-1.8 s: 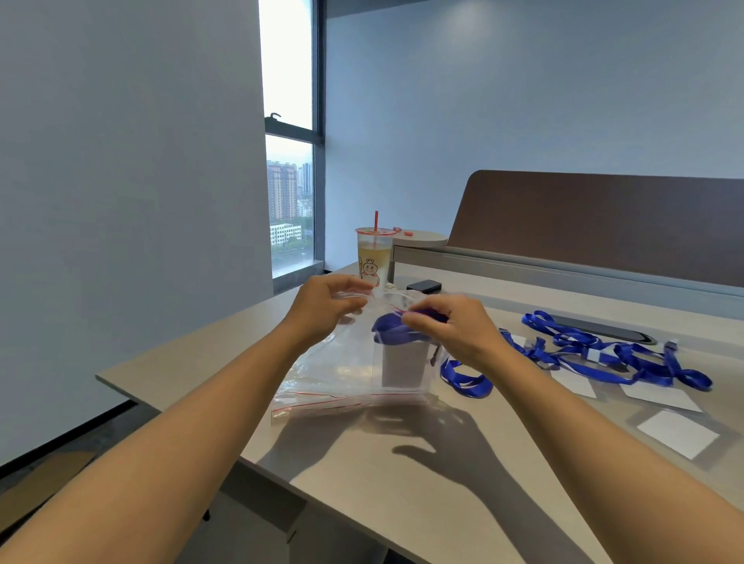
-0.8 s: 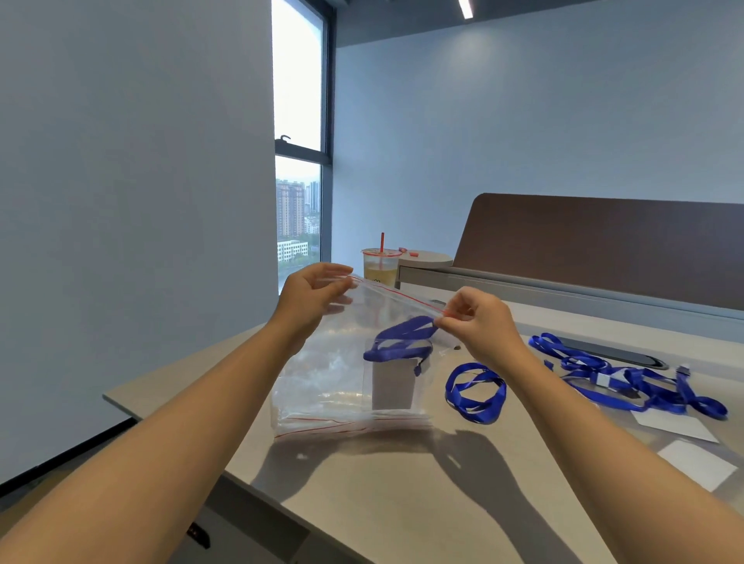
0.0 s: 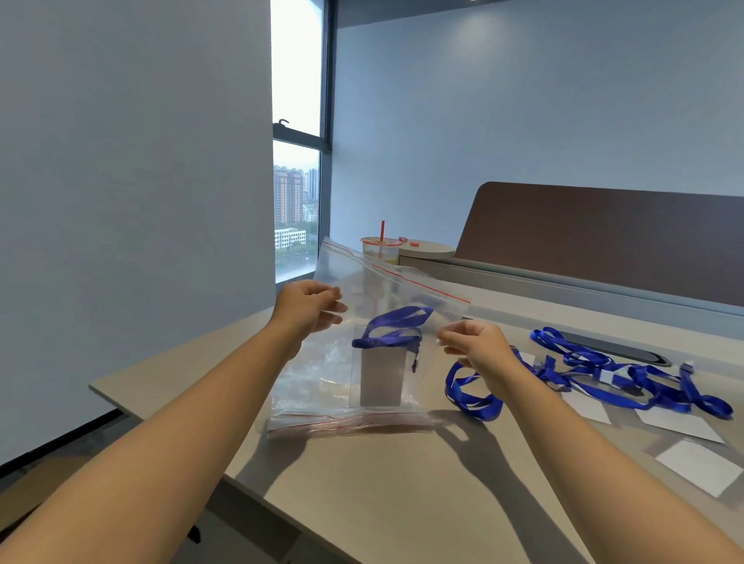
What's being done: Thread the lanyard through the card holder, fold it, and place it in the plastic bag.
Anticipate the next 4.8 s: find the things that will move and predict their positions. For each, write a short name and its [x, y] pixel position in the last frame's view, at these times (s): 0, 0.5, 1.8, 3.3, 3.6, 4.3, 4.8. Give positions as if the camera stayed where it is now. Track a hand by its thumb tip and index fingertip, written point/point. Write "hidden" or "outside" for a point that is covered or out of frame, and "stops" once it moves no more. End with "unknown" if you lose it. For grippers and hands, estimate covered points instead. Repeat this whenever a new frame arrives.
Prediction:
clear zip bag: [378, 331] [403, 309] outside outside outside stops
blue lanyard with card holder: [389, 349] [420, 334] hidden outside outside stops
blue lanyard: [688, 393] [688, 393] [688, 393] [688, 393] [688, 393] [684, 393] [708, 435]
clear card holder with white card: [680, 423] [680, 423] [680, 423] [680, 423] [680, 423] [633, 421] [623, 415]
clear card holder with white card: [700, 467] [700, 467] [700, 467] outside [719, 476] [642, 449] [638, 443]
left hand: [334, 285]/[338, 291] [349, 246]/[351, 253] outside [743, 489]/[704, 434] [695, 498]/[673, 449] [642, 446]/[622, 404] [633, 438]/[609, 402]
right hand: [435, 331]/[433, 332] [483, 254]/[482, 266] unknown

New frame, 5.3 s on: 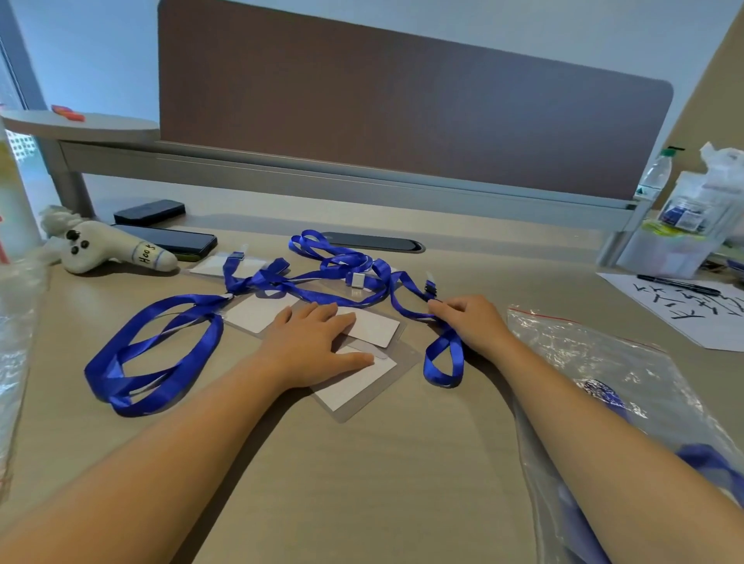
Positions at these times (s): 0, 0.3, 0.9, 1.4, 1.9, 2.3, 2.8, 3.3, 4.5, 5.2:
blue lanyard: [435, 331] [434, 338] [432, 326] [446, 348] [439, 367] [433, 385] [430, 383] [428, 383] [351, 408] [358, 395]
clear card holder with white card: [369, 327] [369, 327] [366, 328] [363, 332] [352, 346] [350, 360] [350, 348] [331, 316] [207, 288] [132, 295]
clear card holder with white card: [357, 379] [356, 379] [355, 381] [348, 385] [335, 408] stops
left hand: [373, 353]/[359, 308] [371, 354]/[358, 308] [373, 354]/[359, 311] [371, 358]/[355, 323] [366, 405]/[338, 336] [356, 390]/[339, 315] [367, 381]/[338, 310] [321, 299]/[305, 291] [172, 231]/[173, 269] [109, 243]/[98, 262]
right hand: [425, 300]/[425, 319] [425, 295]/[438, 293] [435, 284]/[447, 292] [455, 278]/[473, 291] [438, 318]/[429, 303] [420, 333]/[413, 328] [420, 332]/[419, 335] [393, 282]/[386, 288] [226, 297]/[228, 315] [264, 324]/[232, 334]

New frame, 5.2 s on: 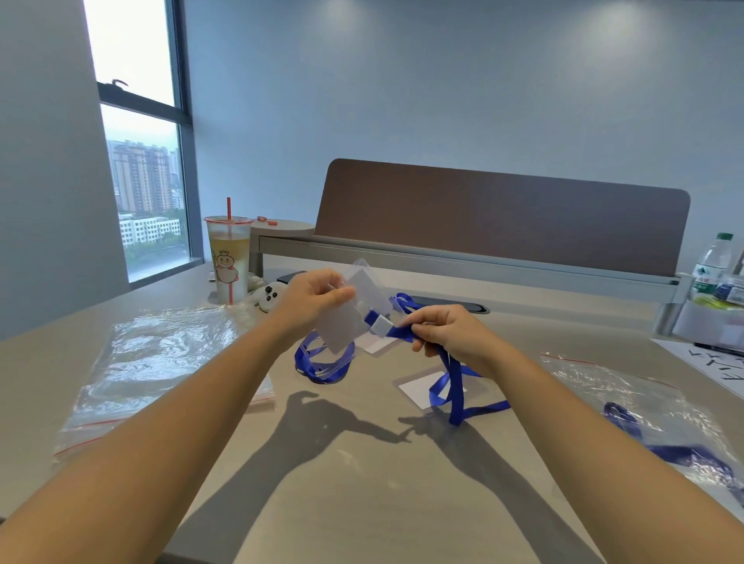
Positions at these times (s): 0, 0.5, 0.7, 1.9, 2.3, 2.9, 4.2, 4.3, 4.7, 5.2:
blue lanyard: [451, 372] [443, 361] [436, 362] [432, 366] [431, 355] [406, 351] [391, 317] [391, 316] [388, 315] [382, 326]
clear card holder with white card: [351, 308] [364, 366] [363, 366] [348, 319] [343, 321] [346, 358] [361, 332] [361, 331] [358, 325] [352, 337]
left hand: [354, 284]/[353, 290] [384, 350]/[382, 341] [382, 350]/[382, 338] [344, 286]/[340, 276] [342, 289]/[343, 280] [368, 332]/[382, 320] [371, 295]/[362, 297] [370, 293]/[363, 296] [372, 290]/[365, 290] [371, 308]/[359, 311]
right hand: [408, 325]/[394, 328] [410, 313]/[404, 317] [404, 310]/[391, 317] [397, 318]/[391, 326] [394, 334]/[389, 341] [396, 326]/[402, 336] [387, 304]/[387, 303] [388, 303]/[389, 303] [379, 309]/[385, 296] [369, 333]/[368, 325]

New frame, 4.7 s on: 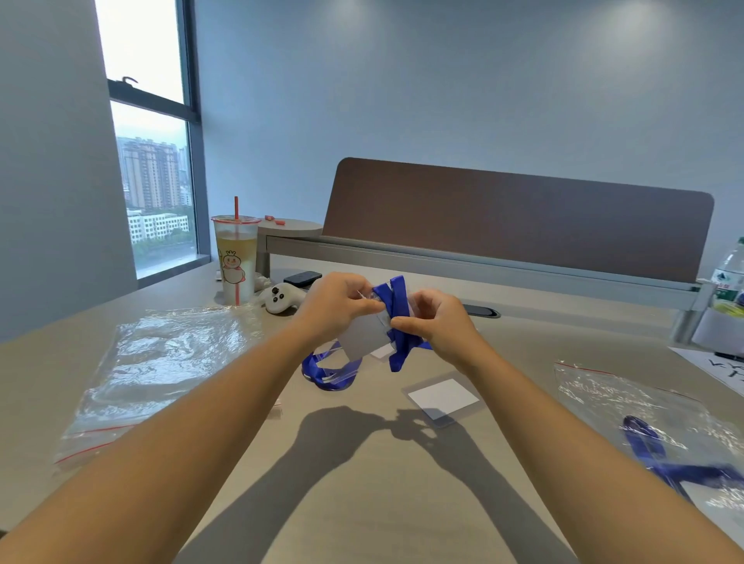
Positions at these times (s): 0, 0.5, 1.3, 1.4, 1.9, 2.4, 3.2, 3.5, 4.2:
blue lanyard: [399, 322] [392, 334] [296, 349] [285, 349] [281, 338] [275, 323] [254, 329] [249, 314] [232, 328]
clear card holder with white card: [367, 331] [361, 345] [261, 349] [251, 351] [244, 340] [232, 324] [229, 352] [229, 341] [245, 363]
clear zip bag: [163, 370] [163, 370] [163, 370] [158, 374] [157, 375] [150, 374] [146, 385] [150, 385] [166, 385]
left hand: [383, 296]/[375, 295] [381, 315]/[368, 317] [157, 423]/[158, 396] [146, 430]/[151, 406] [136, 397]/[143, 400] [146, 386]/[136, 375] [167, 344]/[167, 329] [169, 367]/[183, 318] [194, 321]/[202, 305]
right hand: [389, 316]/[396, 302] [379, 340]/[378, 332] [283, 352]/[281, 333] [272, 353]/[270, 338] [268, 343]/[267, 330] [258, 333]/[256, 313] [256, 340]/[247, 306] [245, 321]/[249, 285] [232, 314]/[226, 293]

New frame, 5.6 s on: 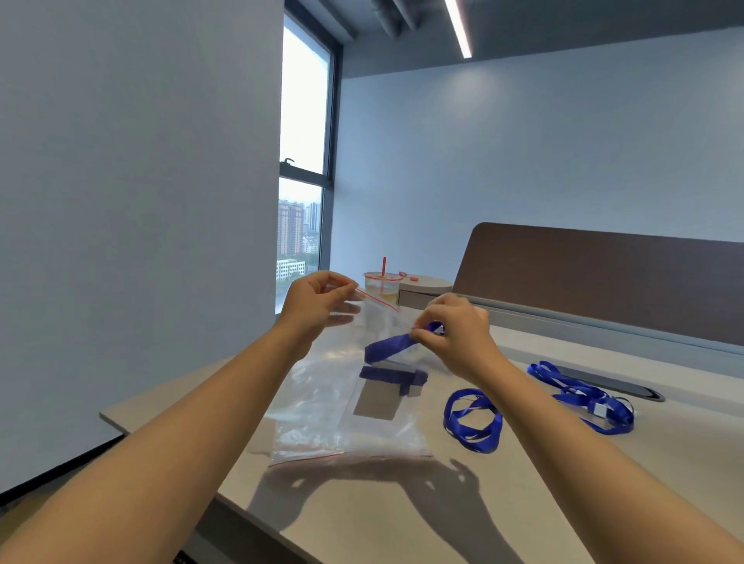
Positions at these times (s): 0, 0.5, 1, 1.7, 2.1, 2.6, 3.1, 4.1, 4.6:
blue lanyard: [395, 355] [378, 355] [384, 341] [389, 342] [392, 328] [424, 398] [571, 463] outside outside
clear card holder with white card: [381, 395] [358, 394] [359, 385] [375, 390] [380, 382] [446, 415] [622, 513] outside outside
clear zip bag: [355, 372] [349, 361] [352, 344] [355, 345] [359, 340] [407, 350] [582, 410] outside outside
left hand: [351, 281]/[355, 282] [314, 253]/[322, 256] [314, 240]/[321, 242] [325, 282]/[329, 297] [322, 265]/[331, 280] [368, 320]/[364, 305] [507, 343]/[500, 288] outside outside
right hand: [408, 324]/[408, 321] [412, 302]/[407, 292] [425, 273]/[421, 261] [426, 258]/[441, 234] [419, 307]/[413, 314] [462, 268]/[455, 275] [655, 315]/[636, 293] outside outside

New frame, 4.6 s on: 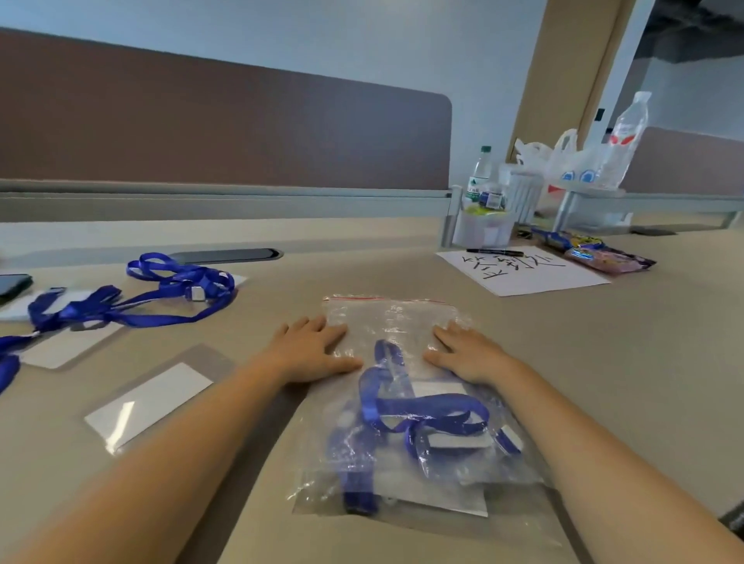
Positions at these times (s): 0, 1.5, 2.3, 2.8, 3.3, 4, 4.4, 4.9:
clear card holder with white card: [453, 436] hidden [448, 386] stops
clear zip bag: [413, 395] [415, 353] stops
blue lanyard: [163, 310] [137, 316] [192, 315] [179, 333] [191, 332] [183, 334] [162, 335] [107, 373]
clear card holder with white card: [149, 402] [83, 379] [84, 379] [85, 375] [87, 375] [88, 375] [78, 357] [71, 378]
left hand: [360, 359]/[346, 320] [100, 385]/[61, 328] [101, 388]/[61, 333] [102, 382]/[63, 328] [106, 378]/[67, 326] [105, 380]/[66, 327] [97, 376]/[39, 312] [58, 365]/[28, 333]
right hand: [418, 351]/[428, 325] [162, 339]/[181, 331] [182, 336]/[200, 345] [187, 310]/[194, 311] [182, 305]/[192, 315] [206, 310]/[214, 320] [190, 287]/[191, 293] [135, 306]/[126, 321]

